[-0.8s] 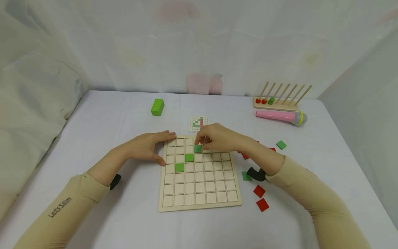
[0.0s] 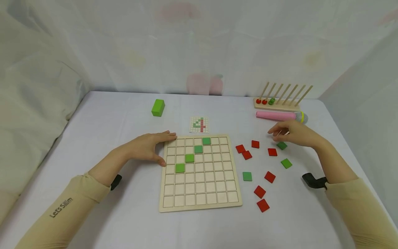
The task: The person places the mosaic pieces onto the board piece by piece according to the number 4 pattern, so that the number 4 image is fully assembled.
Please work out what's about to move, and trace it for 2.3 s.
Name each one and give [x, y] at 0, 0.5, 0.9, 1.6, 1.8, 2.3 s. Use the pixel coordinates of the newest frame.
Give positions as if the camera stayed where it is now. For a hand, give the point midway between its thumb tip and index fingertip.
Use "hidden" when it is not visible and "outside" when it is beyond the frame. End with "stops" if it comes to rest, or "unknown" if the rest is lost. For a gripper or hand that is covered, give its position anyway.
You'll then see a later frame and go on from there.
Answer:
mint green square tile: [282, 146] [282, 146] [282, 146] [284, 146] [282, 144] [254, 139]
right hand: [267, 137] [277, 144] [278, 147] [282, 147] [280, 144] [254, 140]

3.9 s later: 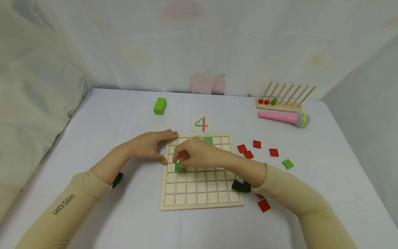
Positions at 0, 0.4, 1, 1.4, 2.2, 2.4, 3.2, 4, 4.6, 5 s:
mint green square tile: [179, 167] [179, 173] [181, 177] stops
right hand: [173, 167] [174, 171] [177, 175] [176, 175] [214, 144] [233, 137] [280, 149] [284, 164] [286, 162] [279, 157]

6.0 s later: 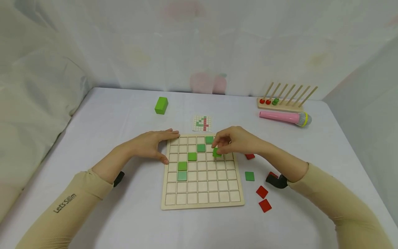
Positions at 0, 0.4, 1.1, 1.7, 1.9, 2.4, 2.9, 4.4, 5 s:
lime green square tile: [217, 152] [204, 153] [192, 155] [191, 165] [191, 169] [192, 174] stops
right hand: [212, 152] [197, 154] [186, 155] [185, 164] [186, 168] [187, 173] [188, 175] [246, 154] [247, 171]

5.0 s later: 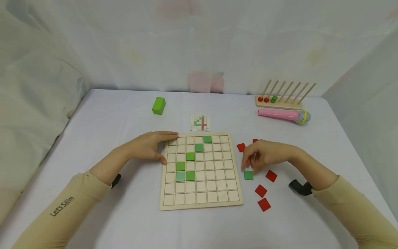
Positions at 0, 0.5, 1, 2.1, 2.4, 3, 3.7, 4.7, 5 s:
mint green square tile: [249, 175] [249, 175] [249, 174] [228, 164] [214, 162] [201, 165] [200, 176] stops
right hand: [245, 171] [245, 175] [244, 176] [224, 164] [209, 164] [195, 166] [195, 173] [196, 169] [205, 156]

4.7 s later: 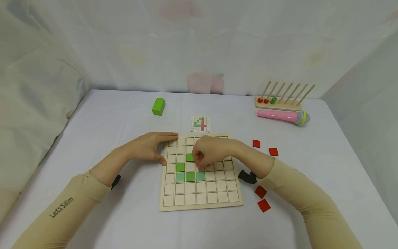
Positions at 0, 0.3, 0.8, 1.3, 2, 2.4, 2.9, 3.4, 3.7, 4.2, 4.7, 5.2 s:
red square tile: [256, 143] [256, 143] [256, 143] [256, 143] [256, 143] [256, 143] [258, 143] [255, 142] [249, 138] [233, 138] [217, 139] [210, 141]
right hand: [196, 169] [205, 157] [232, 138] [248, 138] [253, 144] [253, 145] [255, 144] [252, 141] [244, 138] [228, 137] [212, 138] [205, 140]

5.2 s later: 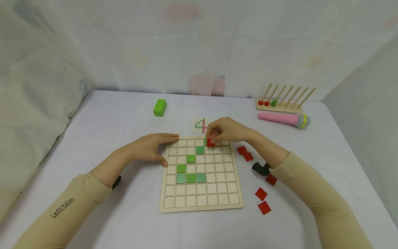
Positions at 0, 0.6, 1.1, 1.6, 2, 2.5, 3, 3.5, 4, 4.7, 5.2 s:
red square tile: [243, 150] [243, 150] [243, 150] [243, 150] [243, 150] [243, 150] [243, 150] [243, 150] [243, 148] [243, 144] [229, 143]
right hand: [206, 142] [204, 147] [204, 148] [204, 148] [213, 143] [234, 144] [239, 149] [239, 151] [240, 149] [239, 143] [225, 143]

